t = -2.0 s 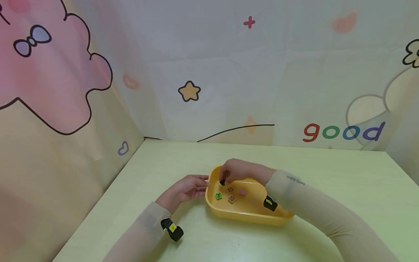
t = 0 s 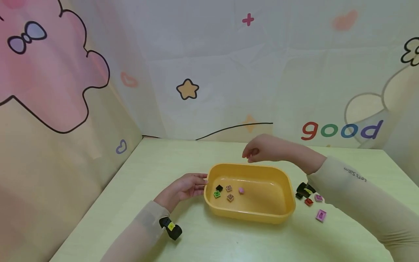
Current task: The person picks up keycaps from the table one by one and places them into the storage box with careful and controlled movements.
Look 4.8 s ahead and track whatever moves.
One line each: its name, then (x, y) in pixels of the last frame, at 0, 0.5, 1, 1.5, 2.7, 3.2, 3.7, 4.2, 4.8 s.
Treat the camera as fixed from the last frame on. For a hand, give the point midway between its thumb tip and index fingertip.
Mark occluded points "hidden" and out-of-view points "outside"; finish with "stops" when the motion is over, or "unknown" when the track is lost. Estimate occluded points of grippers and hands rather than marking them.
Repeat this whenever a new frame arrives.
wide pink keycap: (321, 215) (321, 215) (321, 215) (321, 215) (320, 216) (319, 216) (320, 204) (318, 185) (314, 171)
right hand: (246, 159) (272, 162) (295, 176) (312, 191) (314, 210) (315, 210) (316, 201) (315, 184) (310, 171)

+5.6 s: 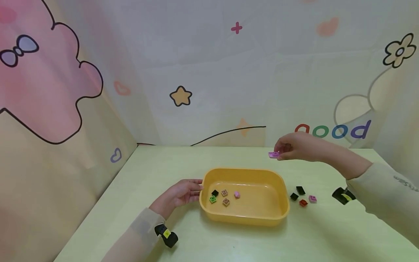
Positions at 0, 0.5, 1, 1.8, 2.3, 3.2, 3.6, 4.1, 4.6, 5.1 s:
wide pink keycap: (274, 154) (250, 159) (233, 167) (221, 180) (219, 184) (219, 187) stops
right hand: (274, 157) (251, 160) (236, 167) (224, 178) (222, 182) (223, 185) (223, 185) (223, 184) (228, 182) (240, 176)

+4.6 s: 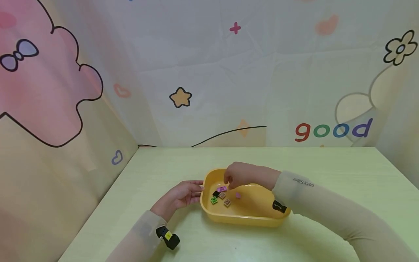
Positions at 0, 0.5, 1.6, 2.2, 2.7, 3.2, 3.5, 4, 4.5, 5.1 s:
small pink square keycap: (315, 198) (315, 198) (315, 198) (315, 198) (315, 198) (314, 199) (315, 198) (314, 198) (317, 190) (310, 173)
right hand: (229, 183) (241, 177) (292, 177) (308, 187) (309, 192) (310, 193) (310, 193) (310, 194) (312, 187) (304, 172)

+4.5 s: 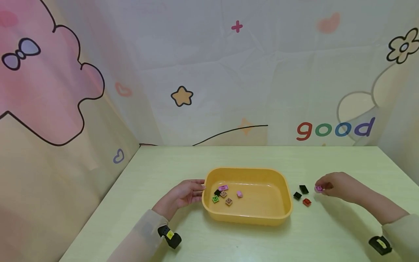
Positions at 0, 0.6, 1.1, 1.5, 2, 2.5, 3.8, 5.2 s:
small pink square keycap: (319, 189) (312, 172) (295, 155) (280, 153) (259, 156) (245, 164) (231, 184) (230, 192)
right hand: (314, 186) (306, 171) (292, 156) (277, 154) (258, 156) (244, 163) (232, 181) (233, 189)

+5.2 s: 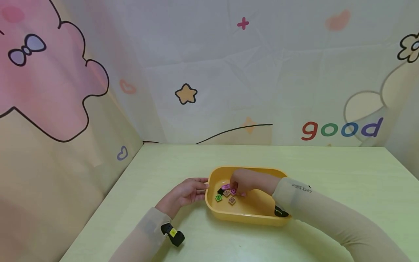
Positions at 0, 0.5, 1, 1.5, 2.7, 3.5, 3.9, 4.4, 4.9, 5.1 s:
red keycap: (312, 203) (312, 203) (312, 203) (312, 203) (312, 203) (311, 202) (311, 201) (313, 201) (316, 195) (316, 189)
right hand: (236, 188) (236, 183) (244, 173) (266, 172) (307, 190) (307, 197) (305, 198) (307, 198) (310, 191) (310, 187)

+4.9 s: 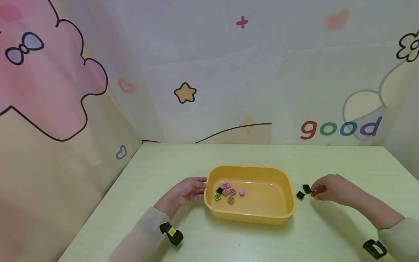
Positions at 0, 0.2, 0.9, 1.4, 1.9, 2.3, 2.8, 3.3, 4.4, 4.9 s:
red keycap: (314, 194) (314, 188) (305, 172) (290, 165) (266, 167) (248, 172) (232, 180) (223, 192) (221, 204) (220, 203)
right hand: (308, 190) (308, 186) (300, 172) (286, 165) (263, 167) (246, 170) (233, 178) (224, 188) (222, 200) (221, 196)

